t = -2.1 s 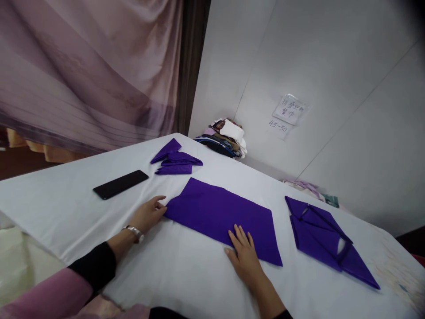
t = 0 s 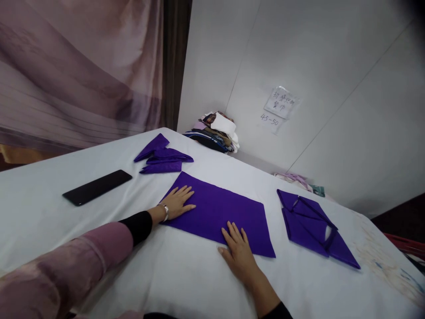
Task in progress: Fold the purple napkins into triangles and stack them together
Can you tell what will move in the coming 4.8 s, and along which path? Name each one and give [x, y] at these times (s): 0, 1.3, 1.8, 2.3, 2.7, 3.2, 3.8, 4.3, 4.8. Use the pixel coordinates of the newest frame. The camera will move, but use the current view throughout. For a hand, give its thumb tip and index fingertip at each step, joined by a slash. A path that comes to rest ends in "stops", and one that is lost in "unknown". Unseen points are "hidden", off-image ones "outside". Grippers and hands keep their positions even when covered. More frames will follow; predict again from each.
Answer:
purple cloth napkin: [214, 211] [214, 211] [214, 211] [214, 211] [214, 211] [214, 211] [214, 211] [217, 215] [224, 215]
left hand: [195, 205]/[195, 192] [195, 203]/[198, 192] [197, 206]/[200, 192] [202, 223]/[206, 206] [198, 226]/[202, 207] [171, 223]/[173, 203] [162, 229]/[168, 209] [167, 207]/[164, 195] [191, 186]/[187, 179]
right hand: [221, 248]/[222, 229] [244, 205]/[250, 199] [233, 222]/[240, 209] [249, 238]/[254, 224] [248, 243]/[253, 227] [256, 256]/[260, 239] [235, 259]/[236, 238] [228, 249]/[231, 226] [222, 243]/[226, 222]

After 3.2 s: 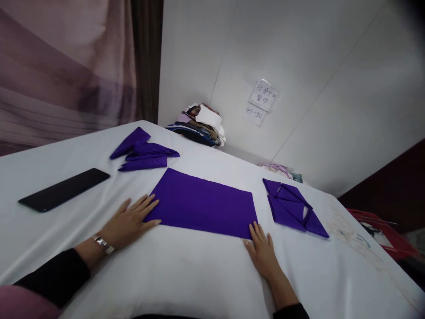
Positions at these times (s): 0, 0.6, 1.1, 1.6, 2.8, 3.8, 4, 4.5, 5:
purple cloth napkin: [206, 205] [206, 205] [207, 207] [213, 206] [232, 209] stops
left hand: [159, 221]/[159, 201] [148, 229]/[153, 209] [152, 206]/[147, 194] [178, 182]/[173, 175] [219, 232]/[224, 223] [213, 227]/[217, 230] [213, 226]/[215, 230] [211, 227]/[214, 230] [210, 230]/[214, 233]
right hand: [246, 241]/[249, 225] [226, 247]/[227, 227] [220, 238]/[222, 217] [213, 234]/[216, 214] [255, 223]/[261, 209] [256, 211]/[259, 199] [255, 209]/[257, 198] [256, 210]/[258, 200] [258, 234]/[251, 229]

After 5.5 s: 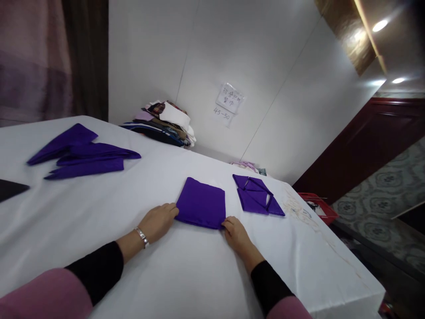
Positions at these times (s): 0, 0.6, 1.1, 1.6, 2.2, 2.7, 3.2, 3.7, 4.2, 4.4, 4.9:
purple cloth napkin: [202, 204] [195, 211] [193, 216] [196, 212] [190, 213] [171, 215] stops
left hand: [169, 215]/[175, 219] [176, 218]/[180, 204] [179, 222]/[178, 207] [179, 222]/[179, 206] [161, 198]/[163, 195] [156, 217]/[157, 213] [154, 252]/[153, 252] [154, 249]/[150, 251] [155, 249]/[151, 248] [156, 253]/[152, 247] [156, 253]/[153, 244]
right hand: [228, 229]/[219, 226] [181, 224]/[179, 204] [180, 193]/[181, 184] [216, 192]/[215, 189] [217, 205]/[217, 205] [220, 213]/[217, 210] [212, 224]/[206, 220] [212, 222]/[207, 223] stops

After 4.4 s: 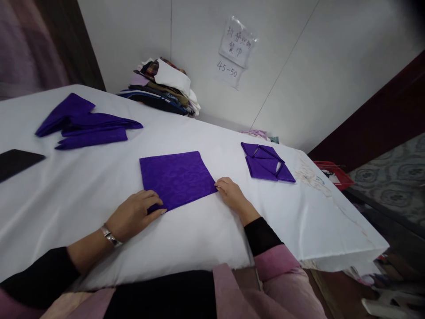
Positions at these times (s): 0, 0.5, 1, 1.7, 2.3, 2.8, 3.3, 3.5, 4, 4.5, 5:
purple cloth napkin: [177, 179] [177, 179] [177, 180] [177, 184] [177, 184] [176, 178] [175, 176] [172, 176] [167, 178] [164, 180] [158, 188]
left hand: [165, 211]/[162, 206] [166, 211]/[163, 204] [163, 213]/[165, 210] [155, 175]/[153, 163] [158, 175]/[154, 164] [179, 193]/[180, 181] [180, 196]/[186, 199] [170, 198]/[177, 199] [154, 193]/[159, 192] [142, 199]/[149, 198] [155, 201]/[152, 209]
right hand: [219, 188]/[213, 187] [219, 186]/[216, 188] [222, 191]/[211, 189] [149, 173]/[151, 159] [194, 157]/[198, 151] [213, 184]/[209, 179] [210, 187]/[207, 180] [203, 206]/[200, 185] [188, 204]/[180, 180] [193, 195]/[183, 190] [181, 194]/[178, 177]

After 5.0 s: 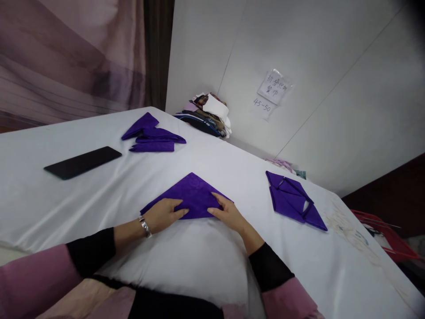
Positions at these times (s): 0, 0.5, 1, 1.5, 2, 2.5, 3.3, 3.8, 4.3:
left hand: [188, 210]/[183, 217] [173, 211]/[174, 194] [146, 212]/[154, 195] [145, 211]/[149, 204] [142, 209]/[140, 216] [151, 199]/[151, 201] [195, 194]/[195, 181] stops
right hand: [209, 209]/[209, 193] [205, 188]/[203, 182] [199, 180]/[197, 175] [199, 180]/[198, 175] [199, 181]/[199, 175] [199, 181]/[201, 174] [211, 180]/[214, 171] [228, 175]/[228, 172] [216, 197]/[218, 185]

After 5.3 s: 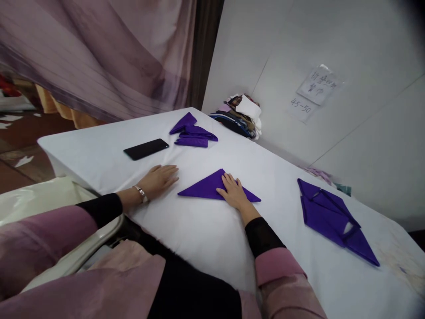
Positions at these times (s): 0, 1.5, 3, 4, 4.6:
purple cloth napkin: [216, 187] [216, 187] [236, 191] stops
left hand: [178, 179]/[179, 170] [224, 187]/[227, 176] [221, 182]/[218, 184] [223, 179]/[218, 182] [222, 177]/[217, 179]
right hand: [217, 188]/[221, 176] [223, 196]/[225, 176] [245, 193]/[245, 190] [255, 183]/[257, 185] [256, 185]/[257, 183]

